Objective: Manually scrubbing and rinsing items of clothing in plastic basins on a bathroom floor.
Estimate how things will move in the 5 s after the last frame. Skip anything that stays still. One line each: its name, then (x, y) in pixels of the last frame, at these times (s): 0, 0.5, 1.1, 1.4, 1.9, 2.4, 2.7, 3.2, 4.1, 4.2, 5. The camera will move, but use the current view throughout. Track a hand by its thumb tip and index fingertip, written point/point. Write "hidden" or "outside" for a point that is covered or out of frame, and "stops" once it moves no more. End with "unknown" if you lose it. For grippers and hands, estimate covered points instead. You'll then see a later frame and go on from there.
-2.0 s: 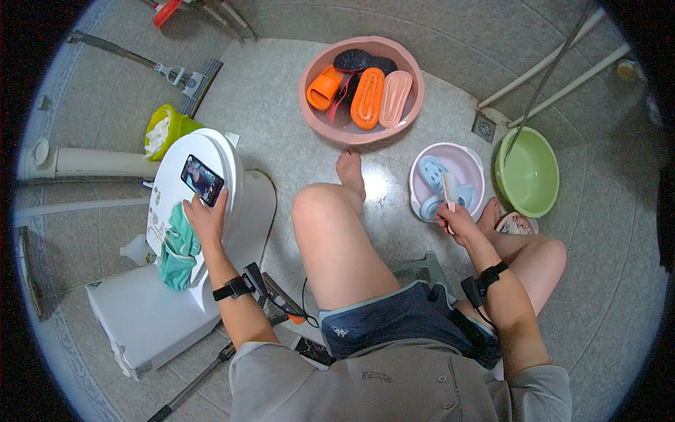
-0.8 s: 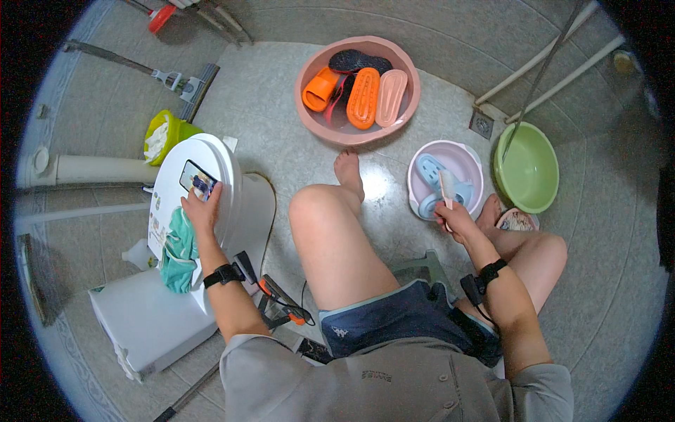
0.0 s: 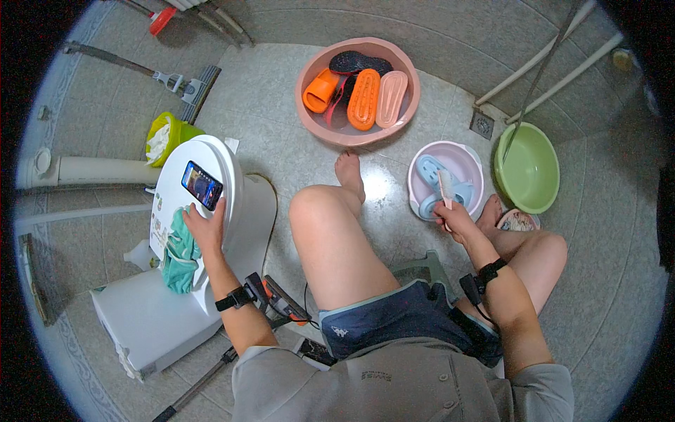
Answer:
pink scrub brush: (446, 191) (445, 192) (443, 191) (442, 191) (452, 195) (457, 192) (459, 198) (465, 200) (469, 198) (469, 197) (488, 190)
light blue slipper: (430, 206) (430, 206) (430, 206) (430, 206) (430, 206) (436, 206) (443, 201) (449, 198) (393, 120) (378, 118) (378, 118)
left hand: (222, 198)/(191, 202) (201, 220)/(189, 223) (198, 227)/(188, 235) (360, 221)/(352, 204) (433, 183)/(426, 184) (423, 205)/(414, 204) (438, 209)/(427, 198) (439, 201)/(431, 197) (411, 144)/(414, 151) (423, 160)/(421, 163) (446, 178)/(444, 176)
right hand: (436, 204)/(436, 205) (435, 205)/(435, 207) (433, 206)/(435, 207) (432, 208)/(434, 207) (442, 208)/(443, 212) (447, 202)/(448, 208) (446, 207)/(446, 211) (454, 203)/(455, 203) (458, 206)/(459, 206) (456, 201)/(456, 201) (474, 188)/(473, 190)

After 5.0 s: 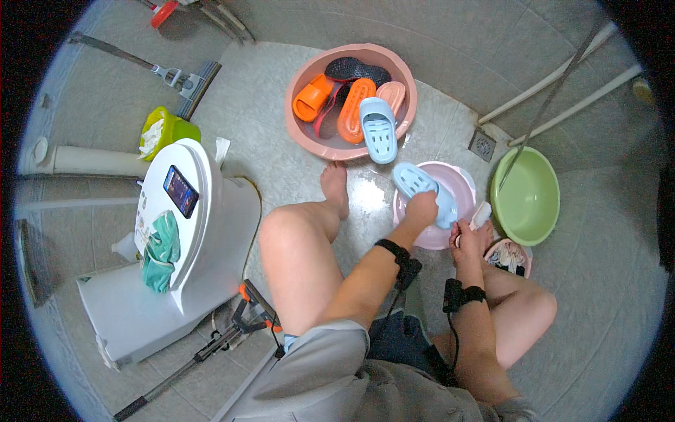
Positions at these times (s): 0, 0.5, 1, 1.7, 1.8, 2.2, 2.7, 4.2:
pink scrub brush: (477, 219) (465, 218) (453, 219) (394, 162) (383, 153) (359, 136) (359, 134) (365, 137)
light blue slipper: (424, 192) (351, 111) (351, 97) stops
lilac plastic basin: (435, 205) (435, 205) (435, 205) (435, 205) (435, 205) (435, 205) (435, 205) (451, 181)
left hand: (433, 201)/(432, 199) (378, 113)/(364, 105) (442, 158)/(428, 138) (445, 173)/(433, 158) (434, 161)/(422, 147) (411, 141)/(404, 131) (411, 145)/(410, 132) (441, 152)/(431, 135)
right hand: (462, 216)/(461, 217) (447, 218)/(446, 219) (448, 221)/(446, 222) (417, 175)/(412, 181) (407, 157)/(398, 163) (388, 145)/(380, 151) (389, 146)/(380, 154) (440, 207)/(426, 204)

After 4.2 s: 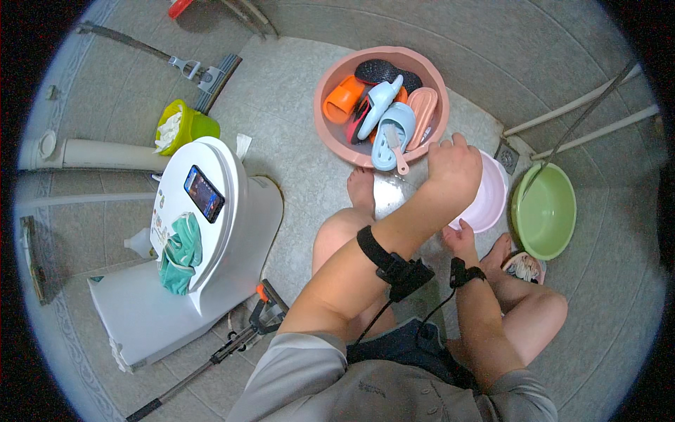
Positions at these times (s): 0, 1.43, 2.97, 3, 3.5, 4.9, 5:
black garment: hidden hidden (521, 286) (525, 287) (538, 267) stops
yellow-green cloth: hidden hidden hidden hidden (499, 290) (532, 189) (500, 184)
left hand: (472, 171)/(463, 154) (468, 175)/(460, 164) (458, 181)/(464, 165) (457, 180)/(463, 164) (439, 185)/(442, 171) (454, 182)/(444, 164) (450, 183)/(440, 165)
right hand: (458, 217)/(445, 214) (558, 268)/(562, 262) (523, 291)/(525, 289) (527, 291)/(528, 288) (498, 275)/(507, 274) (565, 183)/(563, 192) (531, 173)/(530, 179)

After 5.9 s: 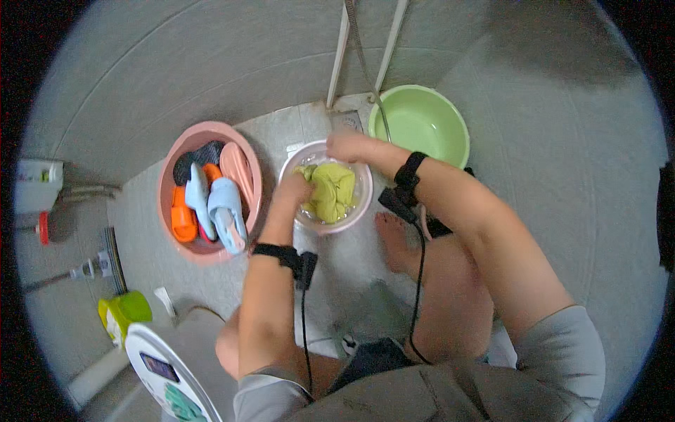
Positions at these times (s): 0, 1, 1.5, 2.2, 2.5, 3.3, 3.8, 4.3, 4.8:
yellow-green cloth: (329, 191) (320, 188) (309, 179) (329, 176) (316, 171) (338, 176) (320, 181) (326, 183) (330, 184)
left hand: (318, 183)/(301, 182) (295, 193)/(296, 185) (286, 171)/(299, 166) (315, 197)/(323, 193) (299, 186)/(306, 174) (334, 191)/(332, 199) (260, 223)/(255, 220) (291, 198)/(296, 203) (311, 195)/(329, 184)
right hand: (330, 150)/(334, 148) (339, 178)/(332, 171) (321, 185)/(312, 174) (338, 161)/(334, 148) (320, 156)/(319, 139) (346, 190)/(343, 191) (332, 202)/(329, 191) (328, 184)/(333, 180) (327, 197)/(326, 184)

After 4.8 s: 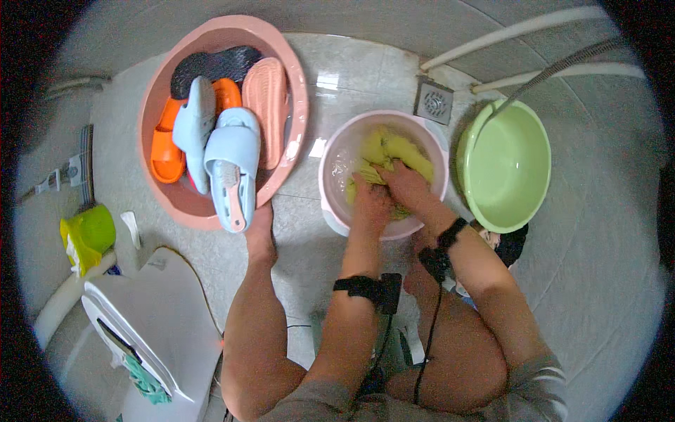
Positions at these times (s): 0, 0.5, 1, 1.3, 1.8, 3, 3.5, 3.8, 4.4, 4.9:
yellow-green cloth: (389, 164) (393, 176) (382, 172) (374, 171) (369, 183) (395, 203) (387, 196) (383, 197) (375, 217) (388, 270)
left hand: (362, 169)/(387, 161) (357, 164)/(387, 159) (355, 158)/(367, 155) (361, 158)/(371, 158) (370, 176)/(378, 175) (417, 191)/(409, 182) (403, 192)/(389, 179) (387, 190)/(378, 194) (386, 220)/(365, 214) (372, 288)/(344, 251)
right hand: (380, 178)/(383, 158) (386, 228)/(385, 208) (399, 174)/(405, 166) (404, 195)/(402, 177) (390, 223)/(392, 176) (393, 239)/(404, 208) (428, 260)/(448, 237) (456, 264)/(465, 236) (479, 272)/(475, 210) (493, 254)/(487, 184)

